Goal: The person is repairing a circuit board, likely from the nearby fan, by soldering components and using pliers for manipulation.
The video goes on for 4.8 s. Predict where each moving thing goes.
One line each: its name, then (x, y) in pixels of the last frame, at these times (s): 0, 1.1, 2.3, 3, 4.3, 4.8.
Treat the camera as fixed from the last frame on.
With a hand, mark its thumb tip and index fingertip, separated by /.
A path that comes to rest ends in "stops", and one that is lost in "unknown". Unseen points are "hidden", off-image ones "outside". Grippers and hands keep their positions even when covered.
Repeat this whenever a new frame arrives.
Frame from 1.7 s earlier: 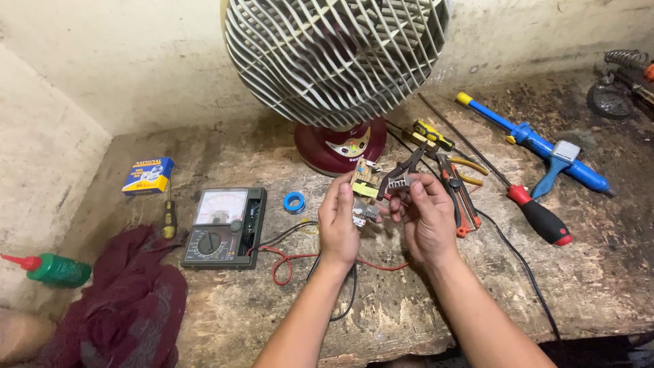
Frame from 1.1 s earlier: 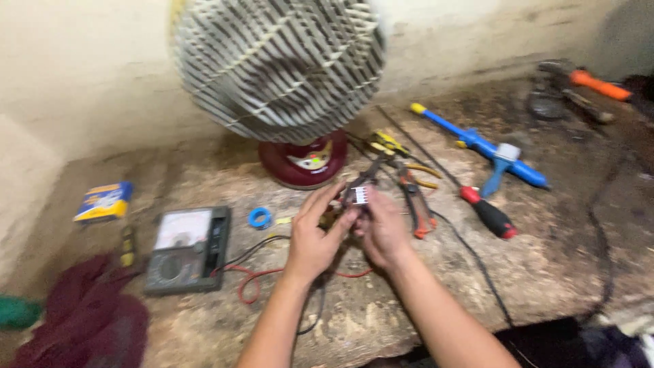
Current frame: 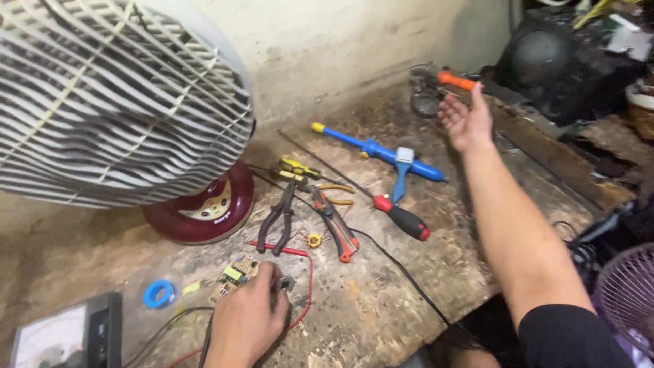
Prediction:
small silver heatsink with transistor: (285, 283) (240, 255) (244, 264) (243, 259) stops
orange soldering iron: (455, 81) (351, 259) (364, 266) (363, 258) (357, 264) (356, 267)
left hand: (279, 295)/(272, 282) (241, 260)/(236, 249) (245, 271)/(239, 256) (247, 266)/(240, 254) stops
right hand: (480, 86)/(451, 94) (375, 254)/(365, 235) (372, 248)/(360, 245) (373, 244)/(359, 237) (366, 248)/(352, 239) (365, 251)/(351, 242)

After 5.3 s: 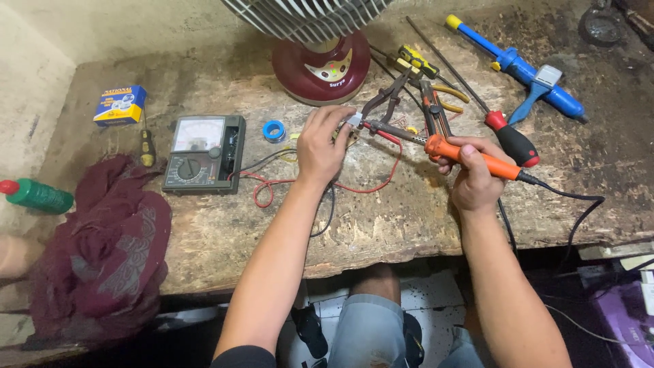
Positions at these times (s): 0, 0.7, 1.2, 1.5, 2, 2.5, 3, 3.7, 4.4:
small silver heatsink with transistor: (354, 121) (350, 117) (349, 122) (364, 136) (366, 156) stops
orange soldering iron: (457, 153) (481, 148) (551, 149) (475, 173) (473, 161) (480, 167) (469, 167) stops
left hand: (348, 123)/(355, 112) (350, 119)/(349, 106) (344, 123)/(347, 110) (363, 138)/(364, 125) (367, 166)/(368, 144) (361, 163)/(368, 144) (365, 160)/(366, 142) stops
right hand: (467, 147)/(454, 138) (494, 141)/(483, 133) (558, 151)/(555, 125) (471, 166)/(471, 149) (483, 160)/(472, 146) (501, 158)/(487, 162) (485, 157)/(473, 163) (477, 159)/(461, 158) (478, 159)/(461, 155)

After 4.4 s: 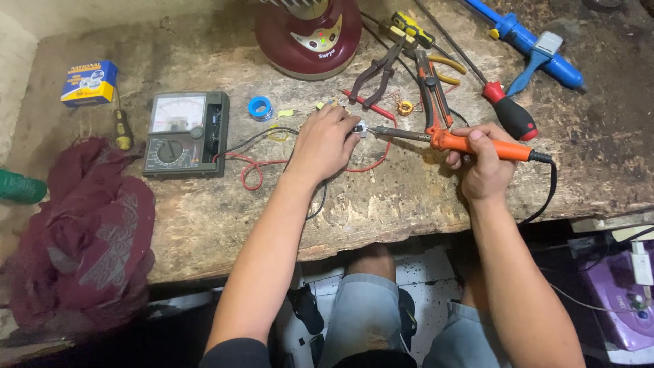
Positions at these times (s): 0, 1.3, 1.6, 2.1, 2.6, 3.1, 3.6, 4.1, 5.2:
small silver heatsink with transistor: (359, 129) (359, 128) (360, 126) (364, 127) (373, 114) (349, 109) (352, 100) (340, 95) (347, 92)
orange soldering iron: (465, 144) (468, 144) (501, 135) (531, 129) outside outside outside stops
orange and black utility knife: (430, 92) (430, 92) (430, 92) (430, 92) (430, 92) (430, 92) (430, 92) (428, 57) (375, 96)
left hand: (357, 137)/(358, 122) (358, 136)/(358, 123) (367, 135)/(362, 117) (367, 134)/(366, 118) (370, 124)/(373, 108) (351, 117)/(346, 96) (356, 109)/(350, 88) (349, 105)/(342, 83) (354, 106)/(345, 85)
right hand: (476, 134)/(458, 130) (473, 135)/(459, 132) (515, 129)/(500, 127) (545, 124)/(535, 126) outside outside outside/(517, 21) (421, 69)/(428, 48) (376, 104)/(372, 95)

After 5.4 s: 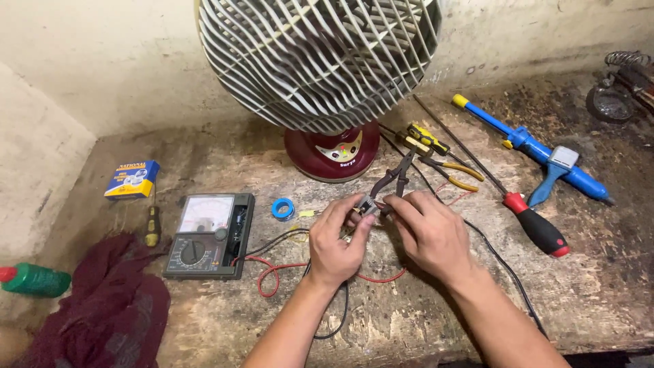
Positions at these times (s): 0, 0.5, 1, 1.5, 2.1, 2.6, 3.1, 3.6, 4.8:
small green and tan circuit board: (347, 227) hidden hidden hidden hidden hidden hidden hidden (366, 209)
small silver heatsink with transistor: (366, 205) (360, 200) (360, 204) (369, 206) (364, 213) (371, 206) (373, 211) (379, 213) (403, 193)
orange and black utility knife: (392, 212) (389, 211) (386, 211) hidden hidden hidden (486, 235) (465, 240) (465, 240)
left hand: (368, 218)/(364, 198) (365, 212)/(359, 192) (346, 206)/(361, 197) (356, 205)/(367, 199) (359, 214)/(369, 210) (378, 216)/(372, 200) (379, 220)/(371, 203) (377, 223)/(380, 202) (386, 229)/(364, 196)
right hand: (395, 215)/(390, 205) (393, 204)/(390, 195) (398, 209)/(394, 200) (387, 211)/(383, 203) (439, 179)/(438, 173) (422, 208)/(416, 194) (426, 187)/(433, 184) (373, 226)/(373, 192) (404, 201)/(403, 184)

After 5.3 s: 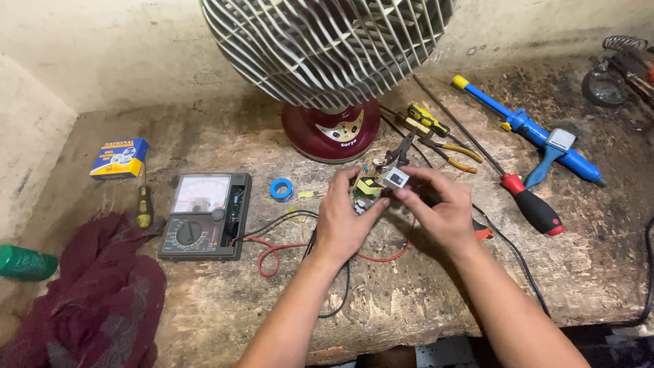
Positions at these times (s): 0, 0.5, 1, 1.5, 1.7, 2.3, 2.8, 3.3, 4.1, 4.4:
small green and tan circuit board: (367, 188) (379, 190) (381, 191) (389, 189) (390, 189) (405, 183) stops
small silver heatsink with transistor: (396, 178) (385, 186) (380, 194) (380, 196) (383, 195) (383, 197) (385, 197) (386, 196) (387, 195) (387, 191)
left hand: (386, 204)/(359, 172) (384, 212)/(367, 182) (377, 211)/(364, 185) (377, 208)/(369, 185) (379, 210)/(372, 188) (382, 210)/(377, 184) (382, 210)/(385, 184) (386, 208)/(385, 181) (383, 204)/(380, 176) (386, 200)/(382, 171)
right hand: (394, 192)/(400, 172) (382, 198)/(389, 179) (380, 205)/(386, 192) (379, 206)/(382, 198) (381, 206)/(385, 197) (389, 203)/(404, 176) (388, 202)/(395, 174) (390, 203)/(399, 173) (387, 204)/(395, 177) (388, 198)/(395, 170)

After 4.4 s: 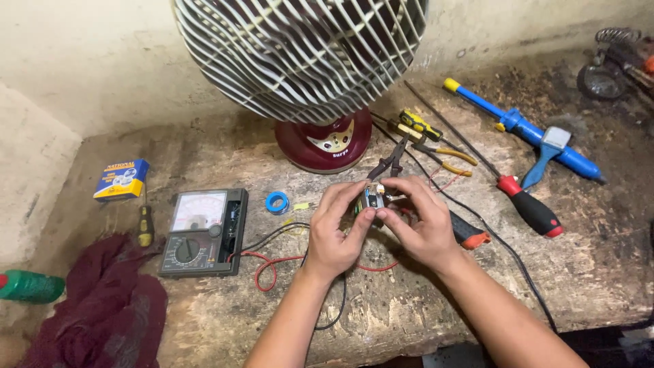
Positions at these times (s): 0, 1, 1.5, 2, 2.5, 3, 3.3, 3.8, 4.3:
small green and tan circuit board: (371, 197) (358, 218) (331, 231) stops
orange soldering iron: (648, 64) (648, 64) (648, 64) (535, 123) (423, 177) (399, 190) (417, 182) (491, 163) (450, 171)
blue spool of solder wire: (277, 202) (277, 202) (277, 202) (269, 195) (342, 213) (331, 215) (331, 219) (295, 213) (302, 213)
left hand: (372, 210)/(368, 181) (350, 237)/(358, 214) (290, 200)/(270, 172) (277, 203)/(278, 182) (334, 214)/(352, 192) (341, 203)/(345, 189) (358, 214)/(361, 207) (308, 208)/(313, 208) (311, 209)/(316, 210)
right hand: (376, 207)/(381, 179) (518, 124)/(497, 119) outside/(649, 71) (574, 128)/(537, 108) (396, 185)/(424, 170) (385, 195)/(396, 186) (403, 184)/(416, 176) (514, 144)/(486, 157) (457, 147)/(458, 155)

